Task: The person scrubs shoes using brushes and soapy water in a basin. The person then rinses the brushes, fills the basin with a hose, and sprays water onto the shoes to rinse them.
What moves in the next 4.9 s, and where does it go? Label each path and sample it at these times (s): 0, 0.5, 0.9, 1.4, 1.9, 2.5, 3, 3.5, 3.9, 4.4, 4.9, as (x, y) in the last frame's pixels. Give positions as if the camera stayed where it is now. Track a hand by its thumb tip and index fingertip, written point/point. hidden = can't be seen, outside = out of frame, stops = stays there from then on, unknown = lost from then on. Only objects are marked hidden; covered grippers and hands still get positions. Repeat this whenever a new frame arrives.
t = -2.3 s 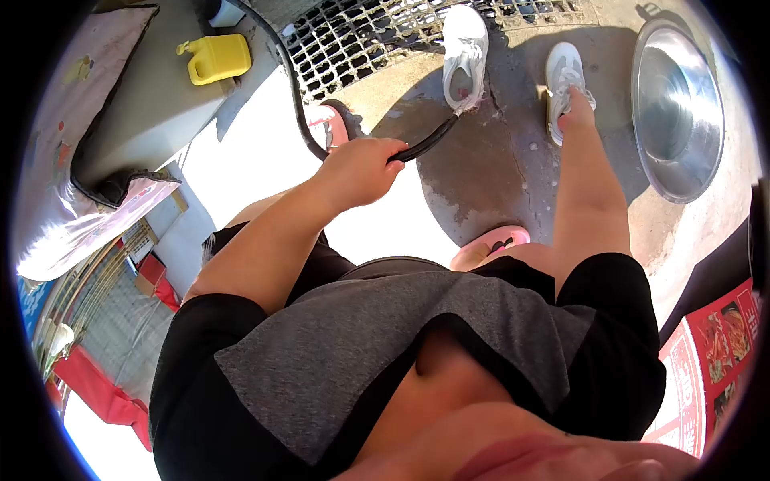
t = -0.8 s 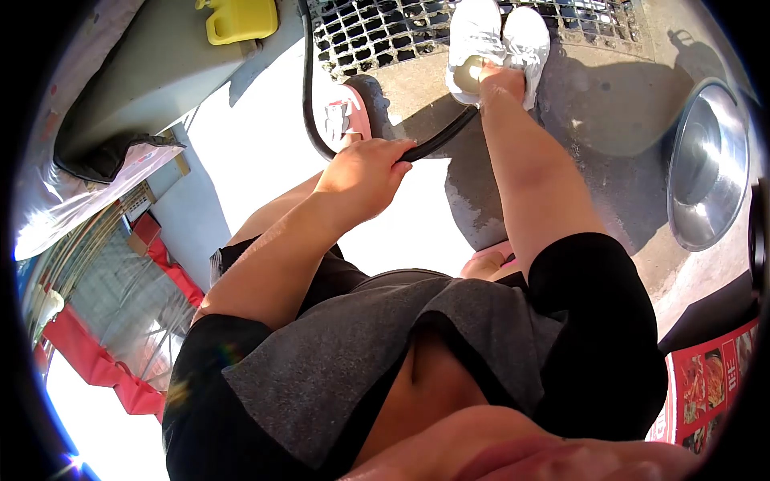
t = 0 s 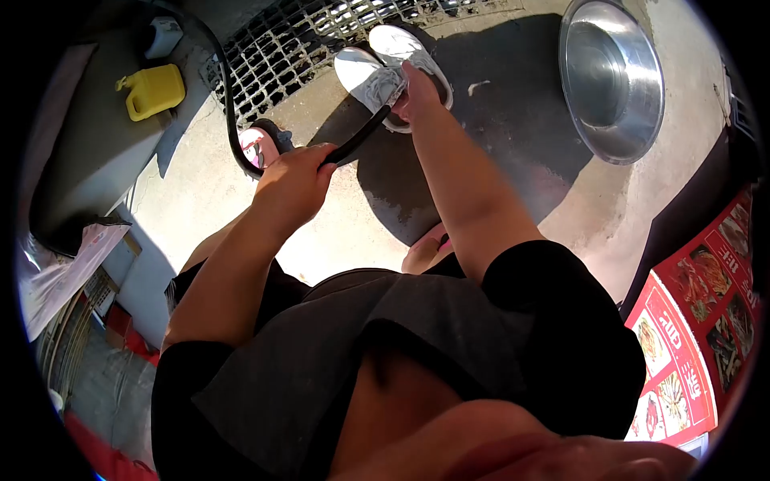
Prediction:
black hose: (339, 154) (308, 141) (326, 131) (355, 140) (387, 125) (373, 146) (471, 131) (404, 155) (424, 155) outside (388, 111)
white sneaker: (410, 60) (401, 53) (462, 2) (542, 28) (546, 161) (558, 182) stops
white sneaker: (372, 84) (358, 82) (383, 25) (475, 90) (526, 185) (525, 193) stops
large metal basin: (611, 79) (611, 79) (611, 79) (611, 79) (611, 79) (605, 71) (498, 66) (481, 70) (478, 64) (470, 49) (457, 44)
left hand: (331, 166)/(333, 149) (303, 154)/(302, 140) (319, 148)/(320, 126) (347, 154)/(346, 133) (378, 137)/(382, 117) (364, 161)/(370, 134) (453, 150)/(462, 123) (375, 155)/(374, 152) (409, 156)/(411, 141) (356, 10)/outside (367, 109)/(365, 103)
right hand: (407, 62)/(401, 71) (403, 51)/(395, 57) outside (489, 31)/(471, 24) (560, 155)/(551, 153) (584, 108)/(579, 101) (515, 146)/(507, 143) (509, 147)/(505, 146) (502, 142)/(503, 146) (491, 139)/(495, 144) (522, 104)/(532, 112)

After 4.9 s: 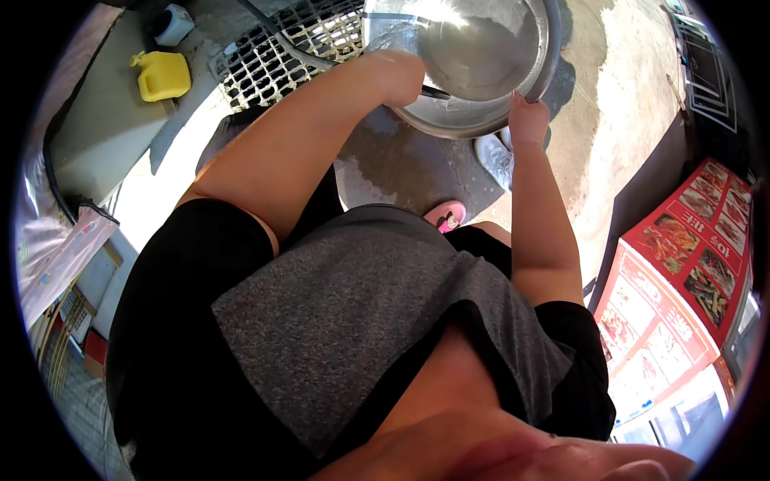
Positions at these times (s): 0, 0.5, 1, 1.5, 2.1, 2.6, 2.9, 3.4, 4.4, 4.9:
black hose: (427, 91) (406, 13) (424, 54) (430, 104) (399, 125) (400, 130) (423, 116) (480, 98) (438, 93) (432, 73)
white sneaker: (508, 142) (508, 142) (508, 142) (528, 148) (523, 148) (528, 148) (566, 161) (512, 87) (489, 53) (520, 46)
white sneaker: (494, 161) (494, 161) (494, 161) (500, 162) (499, 163) (503, 161) (537, 173) (482, 117) (450, 63) (475, 58)
large metal basin: (463, 51) (506, 52) (473, 70) (425, 88) stops
left hand: (413, 88)/(406, 85) (386, 33)/(379, 31) (413, 55)/(404, 56) (422, 108)/(420, 99) (391, 131)/(394, 121) (391, 134)/(396, 123) (417, 120)/(417, 108) (468, 101)/(465, 98) (424, 93)/(427, 91) (418, 73)/(419, 67)
right hand: (514, 92)/(519, 99) (558, 53)/(567, 28) (538, 109)/(542, 103) (515, 166)/(517, 167) (515, 163)/(524, 172) (533, 153)/(527, 160) (566, 170)/(566, 170) (518, 105)/(514, 101) (489, 73)/(475, 57) (499, 68)/(490, 50)

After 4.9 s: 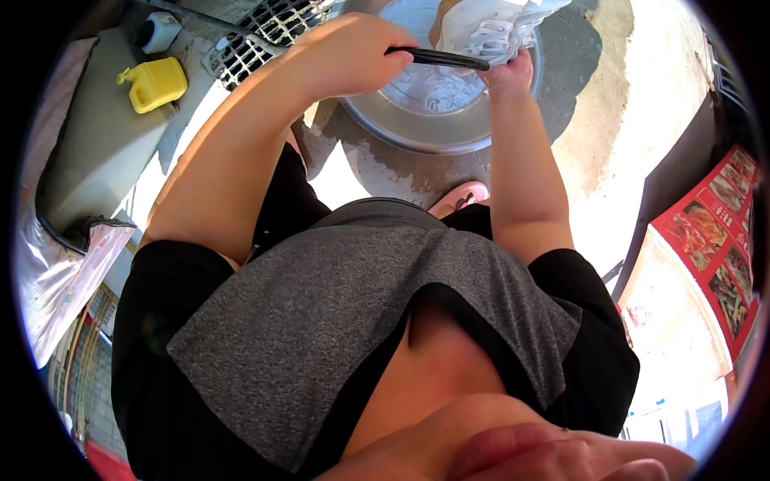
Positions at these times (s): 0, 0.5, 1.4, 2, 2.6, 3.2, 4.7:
black hose: (421, 55) (388, 28) (410, 39) (384, 25) (246, 86) (267, 119) (361, 85)
white sneaker: (535, 14) (502, 39) (550, 20) (577, 47) (512, 45) (471, 48) (441, 88)
white sneaker: (484, 29) (457, 49) (485, 18) (509, 9) outside (450, 76) (385, 66)
left hand: (402, 58)/(407, 48) (376, 31)/(371, 29) (396, 45)/(392, 42) (368, 31)/(366, 28) (334, 89)/(340, 85) (338, 121)/(336, 115) (345, 105)/(340, 105)
right hand: (513, 39)/(501, 19) (500, 70)/(490, 54) (523, 22)/outside (541, 15)/outside outside (459, 41)/(465, 44) (413, 80)/(422, 71)

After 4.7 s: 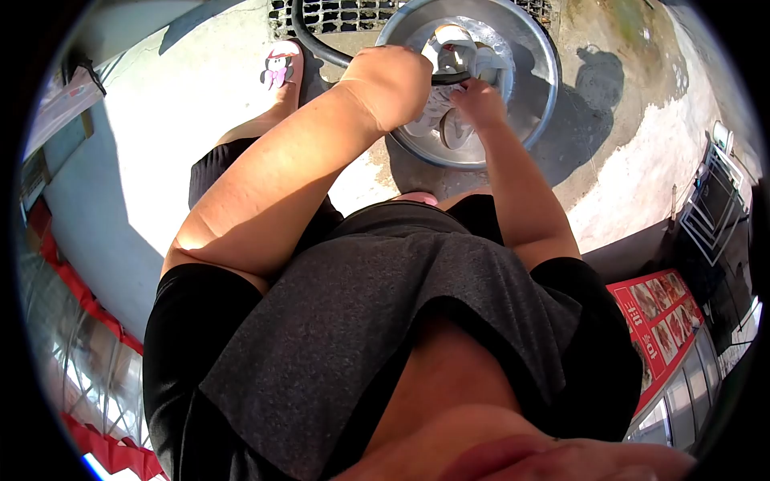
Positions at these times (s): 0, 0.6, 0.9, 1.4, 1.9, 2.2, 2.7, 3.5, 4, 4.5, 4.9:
black hose: (438, 79) (438, 69) (445, 83) (445, 89) (437, 94) (442, 98) (445, 72) (438, 102) (441, 113) (452, 118) (487, 109)
white sneaker: (469, 111) (483, 119) (488, 122) (477, 131) (471, 121) (467, 113) (505, 91) (629, 131) (635, 148) (610, 102) (539, 84)
white sneaker: (443, 72) (449, 90) (454, 92) (465, 88) (471, 73) (479, 66) (519, 51) (574, 123) (584, 134) (555, 84) (498, 77)
left hand: (418, 86)/(410, 82) (421, 76)/(412, 73) (427, 87)/(419, 81) (427, 92)/(419, 87) (417, 95)/(410, 91) (421, 101)/(415, 95) (423, 77)/(418, 71) (410, 105)/(408, 98) (409, 112)/(408, 108) (433, 114)/(430, 108) (474, 106)/(467, 99)
right hand: (451, 93)/(459, 90) (464, 112)/(466, 105) (469, 108)/(471, 103) (483, 90)/(483, 84) (488, 77)/(485, 79) (488, 75)/(488, 79) (540, 77)/(525, 57) (588, 51)/(563, 21) (594, 62)/(576, 43) (597, 74)/(591, 71) (530, 102)/(527, 92)

